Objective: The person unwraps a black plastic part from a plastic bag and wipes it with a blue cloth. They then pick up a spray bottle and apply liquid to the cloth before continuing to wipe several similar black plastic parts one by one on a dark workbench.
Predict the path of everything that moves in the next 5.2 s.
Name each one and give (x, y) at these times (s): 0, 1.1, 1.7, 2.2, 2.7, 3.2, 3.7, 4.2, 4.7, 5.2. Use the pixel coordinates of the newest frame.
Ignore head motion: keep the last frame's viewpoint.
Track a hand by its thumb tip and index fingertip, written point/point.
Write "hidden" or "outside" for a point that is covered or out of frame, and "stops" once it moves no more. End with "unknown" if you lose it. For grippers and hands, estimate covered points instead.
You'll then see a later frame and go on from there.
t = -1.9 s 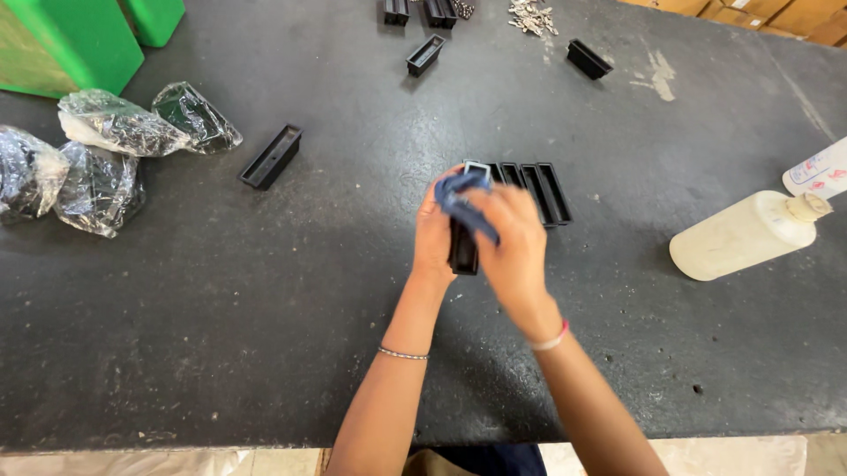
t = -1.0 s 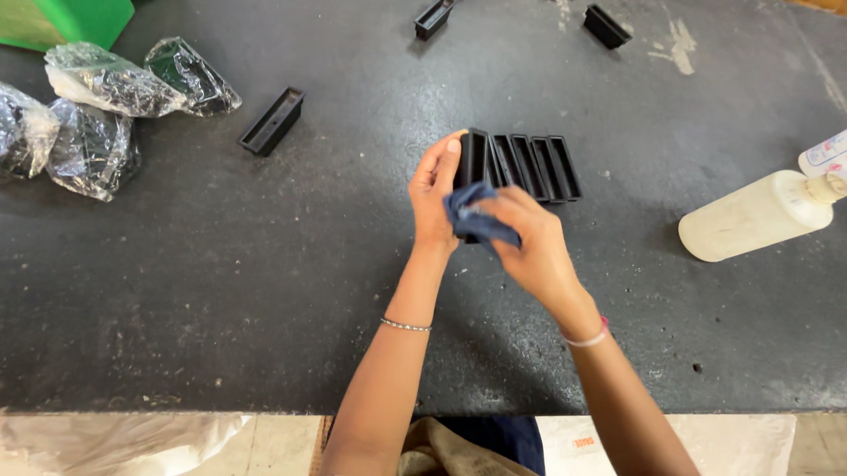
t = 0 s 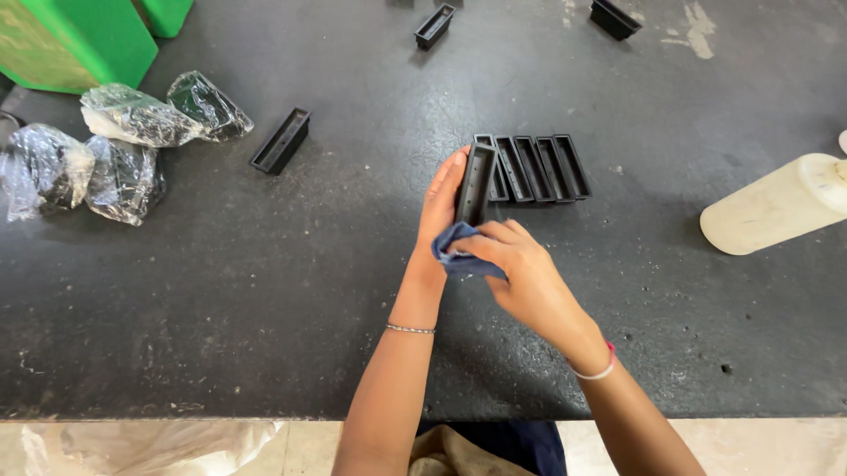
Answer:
blue cloth: (461, 251) (558, 208) (478, 191) (503, 278) (528, 207) (470, 153) (508, 248) (470, 156) (488, 260) (559, 185)
black rectangular plastic part: (475, 192) (466, 187) (458, 190) (432, 177) (447, 175) (457, 182) (441, 168) (453, 178) (416, 169) (466, 187)
left hand: (456, 158)/(473, 148) (453, 157)/(477, 140) (445, 160)/(460, 133) (405, 166)/(411, 149) (417, 150)/(441, 129) (434, 155)/(452, 130) (403, 148)/(421, 121) (434, 155)/(451, 127) (373, 154)/(387, 129) (448, 152)/(477, 160)
right hand: (493, 275)/(459, 250) (556, 212)/(558, 187) (481, 216)/(487, 191) (501, 286)/(498, 273) (521, 209)/(523, 202) (469, 184)/(473, 153) (511, 266)/(510, 241) (468, 186)/(475, 150) (495, 282)/(494, 260) (551, 200)/(562, 186)

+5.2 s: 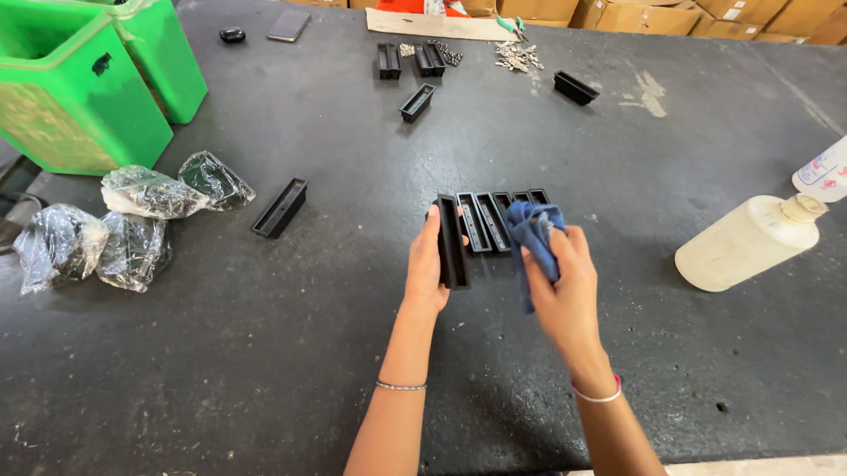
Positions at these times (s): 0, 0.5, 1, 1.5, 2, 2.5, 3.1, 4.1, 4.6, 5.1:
blue cloth: (532, 235) (473, 218) (465, 275) (475, 268) (459, 233) (555, 194) (623, 231) stops
black rectangular plastic part: (451, 241) (446, 238) (442, 239) (436, 244) (449, 258) (445, 255) (421, 249) (378, 237) (379, 237) (391, 237)
left hand: (433, 211)/(461, 216) (450, 219)/(443, 211) (432, 216)/(438, 212) (412, 210)/(436, 207) (428, 210)/(454, 214) (444, 222)/(480, 223) (414, 215)/(446, 215) (367, 221)/(389, 210) (366, 221)/(389, 214) (372, 212)/(385, 229)
right hand: (527, 249)/(535, 236) (460, 220)/(466, 206) (458, 293)/(467, 269) (508, 301)/(481, 269) (475, 253)/(461, 227) (561, 211)/(559, 189) (620, 242)/(630, 233) stops

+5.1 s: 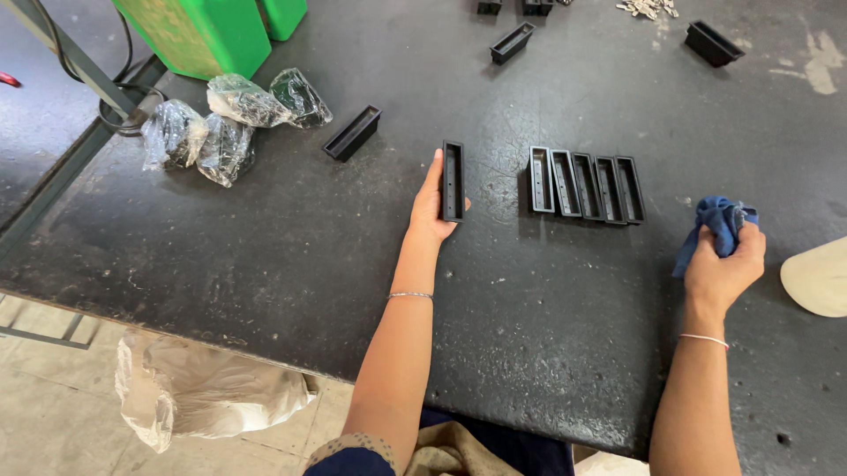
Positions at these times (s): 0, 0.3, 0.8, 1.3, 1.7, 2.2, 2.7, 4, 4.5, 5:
blue cloth: (716, 226) (717, 226) (711, 228) (706, 226) stops
black rectangular plastic part: (453, 181) (456, 182) (462, 171) (417, 158) (426, 158) (429, 150) (418, 128) (495, 116) (590, 36) (618, 10)
left hand: (438, 152)/(448, 172) (445, 150)/(456, 168) (441, 153)/(442, 138) (419, 170)/(395, 163) (446, 187)/(412, 150) (443, 177)/(432, 166) (429, 151)/(417, 145) (490, 136)/(481, 133) (588, 90)/(583, 40) (615, 79)/(621, 44)

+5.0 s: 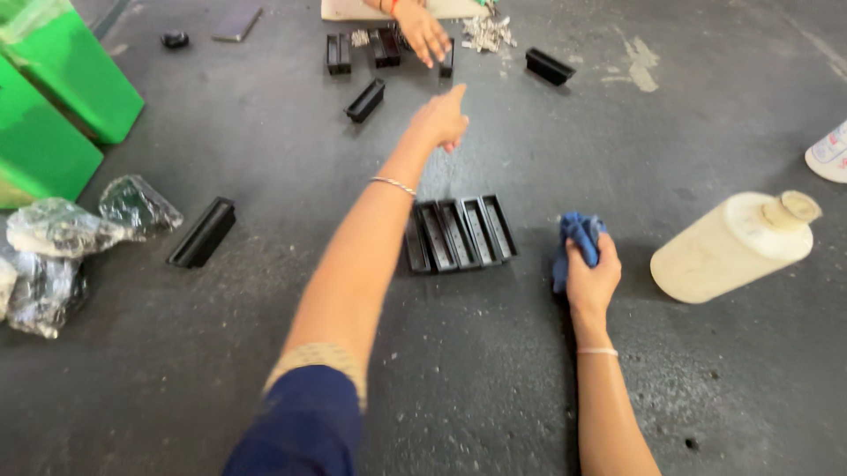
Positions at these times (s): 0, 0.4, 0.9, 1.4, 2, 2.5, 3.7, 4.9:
blue cloth: (578, 241) (583, 235) (582, 241) (585, 244) (408, 196) (362, 277) (362, 207) (405, 211)
black rectangular plastic part: (417, 239) (417, 239) (398, 233) (388, 227) (388, 239) (380, 237) (380, 250) (374, 243)
left hand: (464, 120)/(463, 87) (409, 226)/(390, 235) (395, 234)/(388, 241) (376, 219)/(387, 226) (377, 204)/(401, 203) (364, 205)/(386, 197) (366, 207)/(392, 218) (352, 213)/(379, 212)
right hand: (572, 238)/(587, 229) (575, 232)/(584, 231) (575, 237)/(585, 234) (576, 241)/(585, 238) (406, 194)/(410, 183) (374, 290)/(358, 271) (375, 224)/(360, 205) (395, 214)/(408, 197)

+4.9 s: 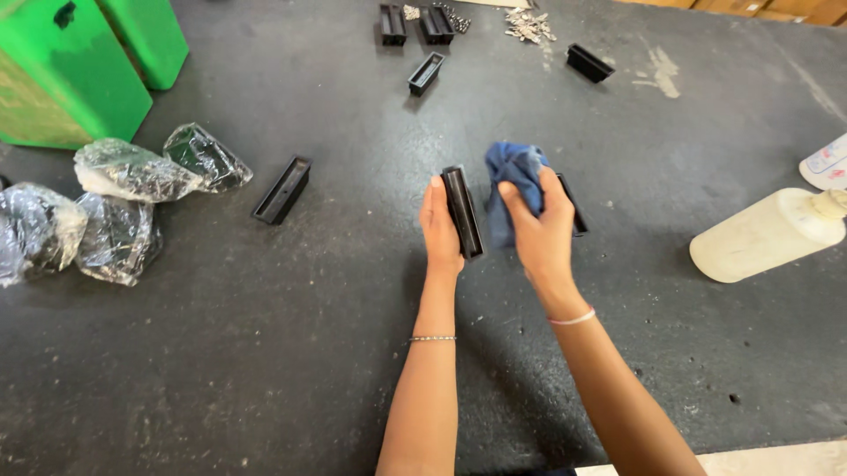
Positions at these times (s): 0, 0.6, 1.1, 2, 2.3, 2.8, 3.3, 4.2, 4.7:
blue cloth: (512, 180) (485, 163) (476, 180) (469, 176) (465, 199) (473, 281) (507, 272) (519, 188) (476, 289)
black rectangular plastic part: (462, 212) (477, 222) (476, 226) (462, 223) (465, 222) (450, 218) (446, 215) (476, 230) (457, 219)
left hand: (434, 182)/(457, 183) (455, 187)/(469, 186) (458, 191)/(470, 189) (437, 184)/(459, 186) (441, 186)/(460, 183) (433, 182)/(463, 184) (422, 183)/(467, 178) (462, 190)/(486, 185) (433, 180)/(460, 164)
right hand: (503, 182)/(515, 167) (481, 175)/(491, 159) (472, 199)/(476, 179) (494, 201)/(472, 176) (486, 223)/(464, 196) (484, 300)/(475, 280) (506, 282)/(504, 268) (515, 197)/(522, 178) (493, 307)/(482, 289)

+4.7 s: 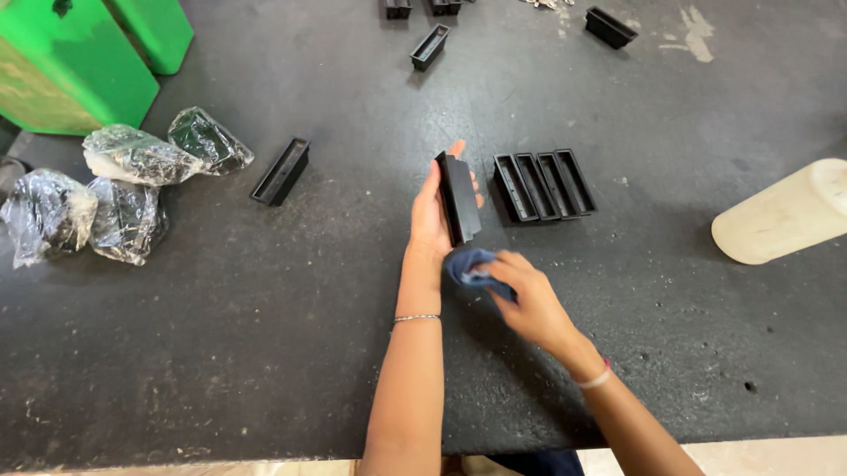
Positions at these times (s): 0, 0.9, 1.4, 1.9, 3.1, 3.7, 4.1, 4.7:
blue cloth: (474, 270) (534, 276) (511, 212) (488, 190) (498, 166) (492, 238) (489, 227) (521, 229)
black rectangular plastic part: (458, 198) (467, 189) (477, 202) (463, 198) (470, 202) (458, 201) (451, 192) (442, 192)
left hand: (432, 158)/(461, 140) (437, 165)/(451, 152) (458, 159)/(478, 170) (443, 157)/(462, 164) (451, 161)/(470, 168) (431, 165)/(451, 173) (417, 164)/(438, 169) (419, 169)/(444, 163)
right hand: (491, 288)/(480, 270) (534, 277)/(530, 255) (500, 217)/(511, 190) (466, 186)/(474, 169) (477, 167)/(485, 150) (473, 236)/(479, 214) (466, 238)/(487, 211) (506, 231)/(508, 209)

